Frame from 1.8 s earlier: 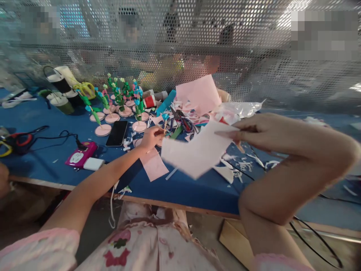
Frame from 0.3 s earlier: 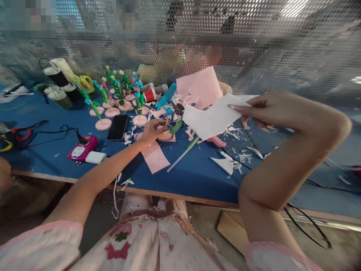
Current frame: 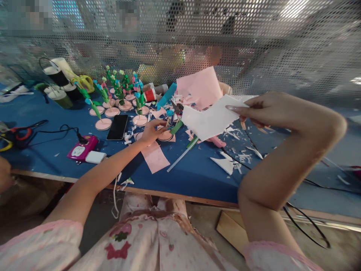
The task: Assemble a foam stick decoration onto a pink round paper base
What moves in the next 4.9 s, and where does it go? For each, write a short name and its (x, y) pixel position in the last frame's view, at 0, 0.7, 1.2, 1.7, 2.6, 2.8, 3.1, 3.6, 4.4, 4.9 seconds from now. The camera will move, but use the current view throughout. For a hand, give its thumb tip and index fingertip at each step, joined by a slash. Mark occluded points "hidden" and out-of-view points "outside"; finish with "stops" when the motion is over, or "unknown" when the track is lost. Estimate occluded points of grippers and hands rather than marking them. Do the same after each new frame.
white foam sheet with circles drawn on one side: (212, 120) (214, 126) (217, 126) (202, 147) (206, 137) (207, 135) (204, 155) (207, 162) (191, 134) (185, 124)
right hand: (228, 111)/(250, 125) (225, 119)/(253, 132) (224, 119)/(253, 131) (222, 129)/(245, 140) unknown

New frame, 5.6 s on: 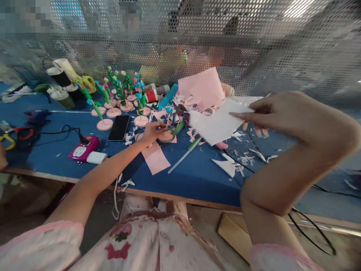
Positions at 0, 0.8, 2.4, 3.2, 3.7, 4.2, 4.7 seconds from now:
white foam sheet with circles drawn on one side: (217, 125) (211, 129) (207, 140) (215, 124) (214, 126) (210, 131) (208, 137)
right hand: (230, 117)/(258, 128) (228, 115)/(254, 128) (225, 128)/(243, 136) (222, 118)/(240, 126) (228, 119)/(245, 128) (224, 121)/(244, 128) (228, 128)/(249, 135)

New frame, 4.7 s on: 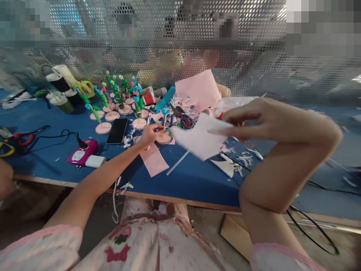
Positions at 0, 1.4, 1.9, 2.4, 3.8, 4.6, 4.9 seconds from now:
white foam sheet with circles drawn on one side: (203, 139) (230, 115) (234, 112) (225, 114) hidden (195, 144) (207, 129)
right hand: (221, 129)/(242, 135) (223, 110)/(244, 119) (230, 104)/(252, 114) (236, 104)/(252, 116) unknown

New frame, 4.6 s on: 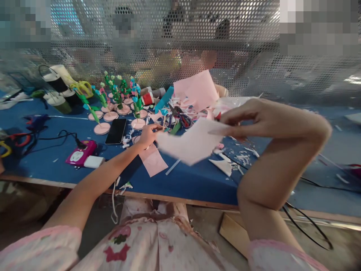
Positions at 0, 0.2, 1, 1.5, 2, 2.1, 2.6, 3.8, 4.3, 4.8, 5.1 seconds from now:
white foam sheet with circles drawn on one side: (193, 143) (205, 128) (194, 149) (201, 167) (204, 126) (199, 139) hidden (159, 114) stops
thin stick with blue foam flower: (164, 121) (164, 121) (163, 121) (164, 120) (164, 120) (163, 121) (164, 122) (165, 124) (162, 118) (162, 115) (162, 113)
right hand: (217, 133)/(235, 139) (219, 116)/(238, 125) (224, 132)/(238, 137) (229, 135)/(240, 140) (220, 117)/(242, 127) (220, 118)/(241, 127) unknown

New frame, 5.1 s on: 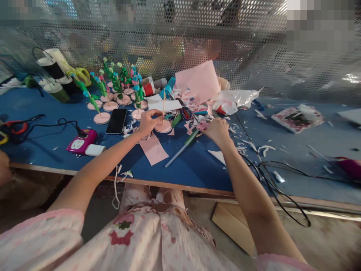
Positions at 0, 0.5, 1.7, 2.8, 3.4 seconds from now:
thin stick with blue foam flower: (164, 102) (165, 107) (166, 111) stops
right hand: (201, 130)/(212, 122) (201, 129)/(213, 120) (187, 128)/(187, 124) stops

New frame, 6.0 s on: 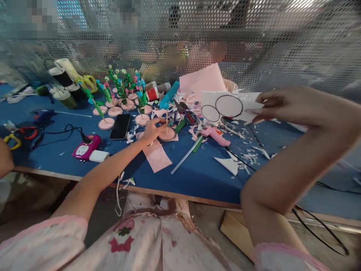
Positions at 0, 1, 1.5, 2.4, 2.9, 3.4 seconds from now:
white foam sheet with circles drawn on one side: (226, 107) (207, 137) (213, 128) (204, 124) stops
right hand: (245, 116)/(251, 115) (241, 126)/(237, 123) (236, 116)/(242, 123) (221, 114)/(228, 118) (220, 110)/(227, 116) (221, 113)/(236, 116)

